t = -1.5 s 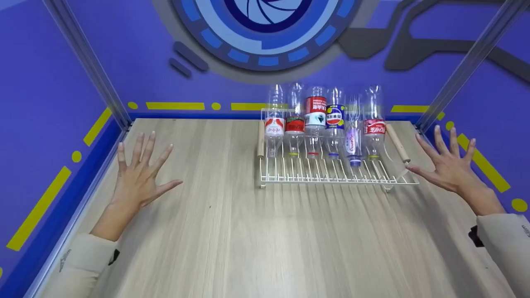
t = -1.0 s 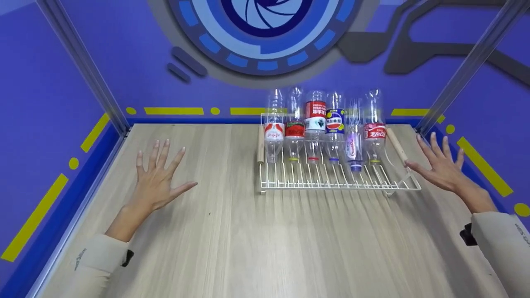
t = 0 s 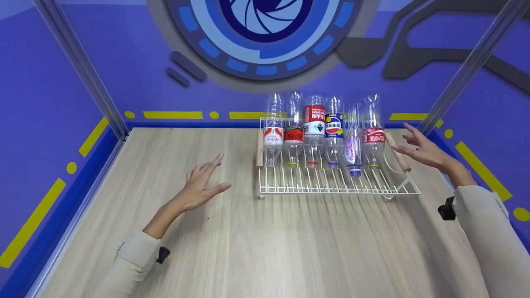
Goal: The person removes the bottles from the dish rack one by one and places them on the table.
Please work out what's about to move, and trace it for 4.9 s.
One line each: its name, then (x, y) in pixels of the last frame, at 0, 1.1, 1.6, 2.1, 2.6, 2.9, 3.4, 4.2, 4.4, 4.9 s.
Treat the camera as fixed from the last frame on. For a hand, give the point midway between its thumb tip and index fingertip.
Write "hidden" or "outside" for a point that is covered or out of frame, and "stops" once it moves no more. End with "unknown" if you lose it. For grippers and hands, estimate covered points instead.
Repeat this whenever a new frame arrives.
clear Coca-Cola bottle with red label: (373, 132) (373, 132) (372, 131) (374, 130) (375, 125) (378, 120) (380, 117) (346, 126) (336, 136) (317, 157)
left hand: (228, 173) (264, 174) (264, 173) (263, 173) (263, 174) (263, 173) (263, 173) (263, 173) (263, 173) (271, 158)
right hand: (400, 138) (382, 131) (378, 138) (376, 136) (380, 130) (384, 124) (389, 119) (356, 128) (347, 138) (328, 159)

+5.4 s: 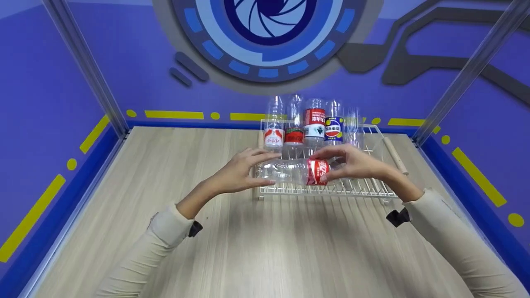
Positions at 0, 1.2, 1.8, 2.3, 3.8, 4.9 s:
clear Coca-Cola bottle with red label: (307, 172) (288, 165) (261, 142) (241, 129) (241, 140) (245, 137)
left hand: (281, 173) (262, 170) (238, 158) (236, 155) (245, 157) (243, 157)
right hand: (319, 173) (370, 145) (400, 151) (400, 158) stops

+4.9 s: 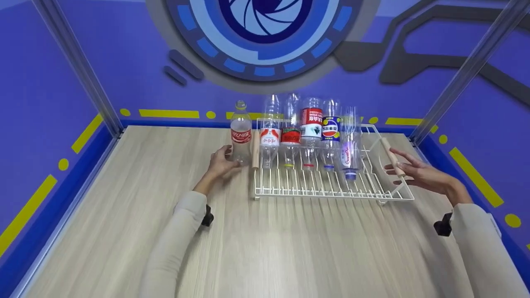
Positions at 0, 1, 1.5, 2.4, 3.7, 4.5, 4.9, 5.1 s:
clear Ganten bottle with purple label: (349, 143) (349, 143) (349, 143) (349, 143) (351, 143) (361, 130) (374, 113) (365, 110)
left hand: (239, 157) (258, 172) stops
right hand: (396, 160) (395, 161) (395, 160) (367, 152) (357, 156) (376, 138) (393, 127) (391, 125)

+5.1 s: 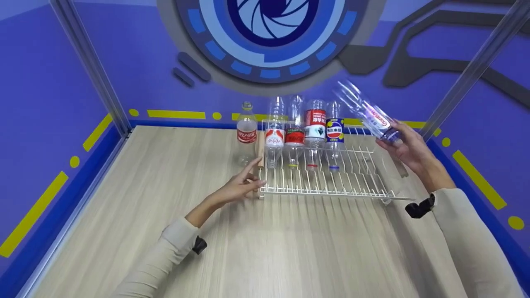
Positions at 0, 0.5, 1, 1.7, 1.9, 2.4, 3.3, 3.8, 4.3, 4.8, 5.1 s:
clear Ganten bottle with purple label: (369, 112) (347, 121) (326, 143) (316, 150) (315, 152) (304, 166) (288, 159) (246, 122) (216, 115) (213, 125) (216, 128)
left hand: (265, 172) (266, 172) (265, 172) (266, 172) (266, 170) (278, 167) (261, 166) (231, 149) (220, 146) (222, 147) (223, 148)
right hand: (394, 126) (378, 131) (358, 143) (352, 151) (349, 152) (338, 160) (359, 155) (397, 147) (401, 156) (399, 162) (400, 162)

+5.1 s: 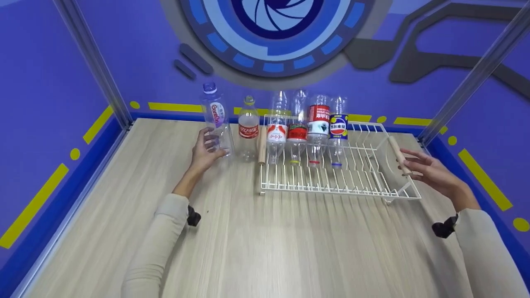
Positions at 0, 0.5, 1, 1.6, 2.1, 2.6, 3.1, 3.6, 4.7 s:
clear Ganten bottle with purple label: (217, 123) (220, 130) (226, 128) stops
left hand: (224, 143) (225, 148) (229, 147) (228, 150) (221, 167) (244, 166) (266, 162) stops
right hand: (404, 161) (404, 161) (405, 161) (405, 161) (407, 163) (407, 164) (407, 163) (408, 149) (345, 143)

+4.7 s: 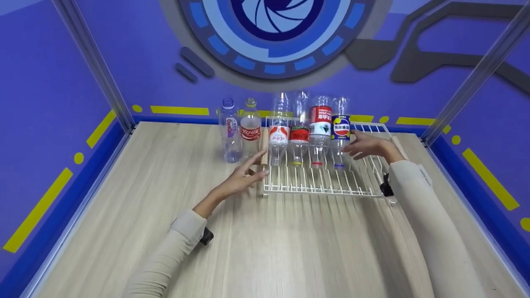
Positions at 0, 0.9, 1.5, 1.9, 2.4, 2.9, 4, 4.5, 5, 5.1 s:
clear Pepsi bottle with blue and yellow label: (340, 132) (342, 129) (350, 122) (364, 112) (350, 104) (316, 138) (306, 161) (304, 161) (291, 161) (285, 160)
left hand: (269, 164) (268, 163) (269, 163) (268, 163) (268, 163) (269, 164) (276, 166) (277, 171) (264, 171) (260, 171)
right hand: (347, 144) (348, 140) (366, 130) (381, 122) (371, 120) (344, 143) (336, 159) (336, 155) (362, 148) (371, 148)

